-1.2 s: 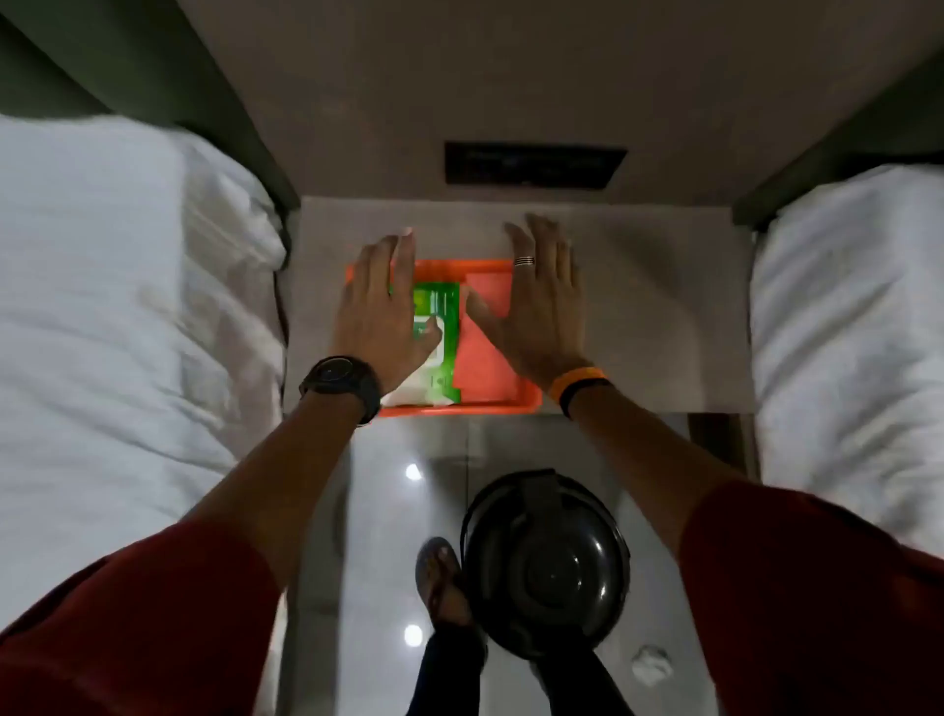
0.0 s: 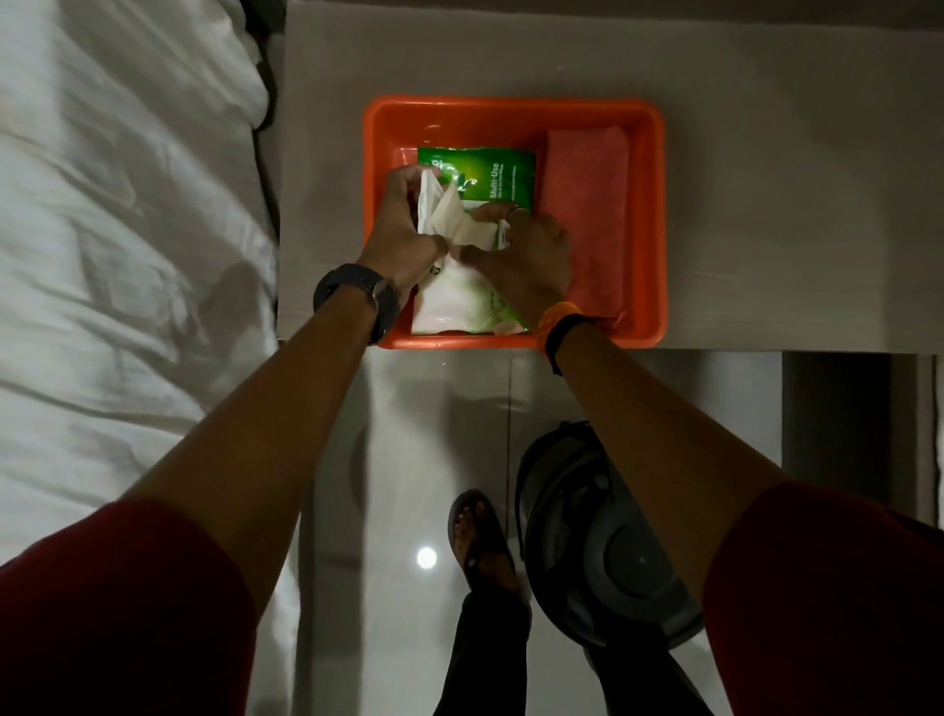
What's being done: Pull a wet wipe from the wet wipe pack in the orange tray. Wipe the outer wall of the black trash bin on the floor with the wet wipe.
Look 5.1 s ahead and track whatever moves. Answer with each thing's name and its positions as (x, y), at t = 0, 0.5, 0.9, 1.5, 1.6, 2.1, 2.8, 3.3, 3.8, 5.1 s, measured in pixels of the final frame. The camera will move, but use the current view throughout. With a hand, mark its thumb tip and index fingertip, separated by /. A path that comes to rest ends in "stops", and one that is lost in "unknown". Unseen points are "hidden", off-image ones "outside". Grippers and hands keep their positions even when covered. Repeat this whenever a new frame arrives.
white wet wipe: (466, 224) (456, 215) (547, 214) (712, 377) (756, 421) (818, 520) (719, 547) (695, 503) (647, 464) (701, 517)
black pedal trash bin: (608, 543) (608, 543) (608, 543) (608, 543) (608, 543) (609, 533) (624, 530) (614, 515) (613, 515) (612, 545)
left hand: (443, 257)/(435, 180) (439, 263)/(435, 180) (480, 281)/(483, 206) (598, 317)/(599, 269) (682, 381)/(683, 350) (726, 540)/(721, 497) (653, 607)/(650, 581) (631, 539)/(623, 520) (637, 548)/(624, 523) (720, 532)/(695, 530)
right hand: (450, 246)/(478, 217) (449, 222)/(464, 199) (551, 220)/(557, 218) (717, 376)/(696, 345) (743, 424)/(736, 382) (823, 518)/(795, 521) (708, 562)/(697, 534) (681, 535)/(673, 495) (639, 491)/(615, 460) (717, 513)/(688, 498)

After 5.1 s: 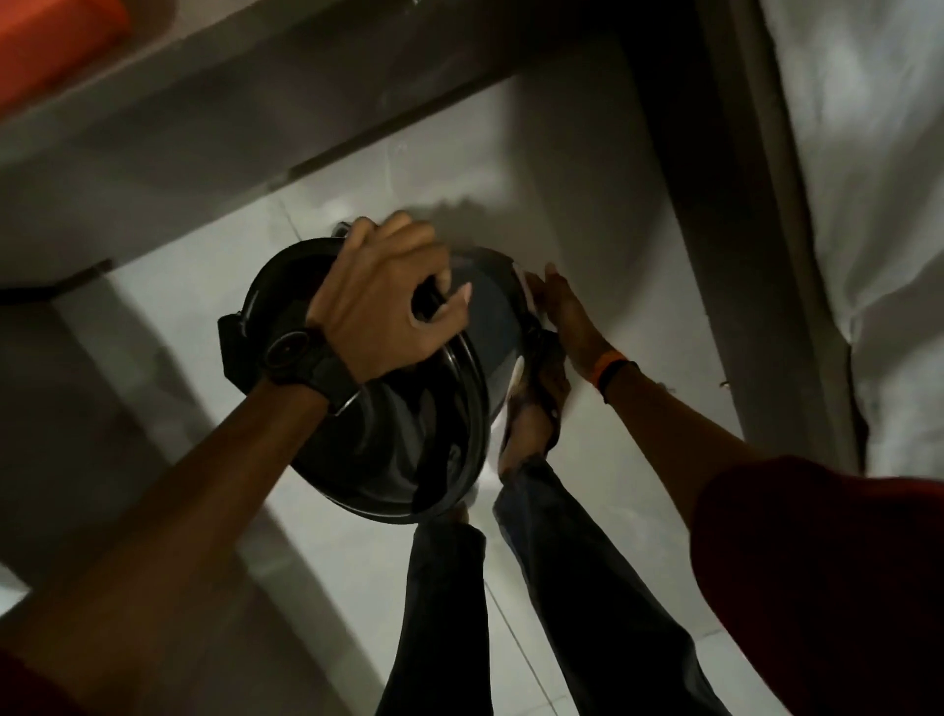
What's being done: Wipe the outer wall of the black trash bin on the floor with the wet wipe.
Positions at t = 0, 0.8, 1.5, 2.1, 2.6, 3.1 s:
white wet wipe: (528, 286) (472, 313) (512, 274) (488, 264) (488, 314) hidden
black pedal trash bin: (395, 369) (405, 349) (381, 364) (406, 348) (404, 346) (321, 291)
left hand: (462, 284)/(430, 298) (286, 208)/(299, 245) (342, 272)/(322, 327) (330, 240)/(308, 284) (346, 228)/(317, 270) (469, 392)/(475, 352)
right hand: (533, 271)/(516, 272) (473, 345)/(470, 290) (509, 296)/(516, 260) (485, 296)/(476, 248) (479, 339)/(482, 290) (480, 373)/(474, 368)

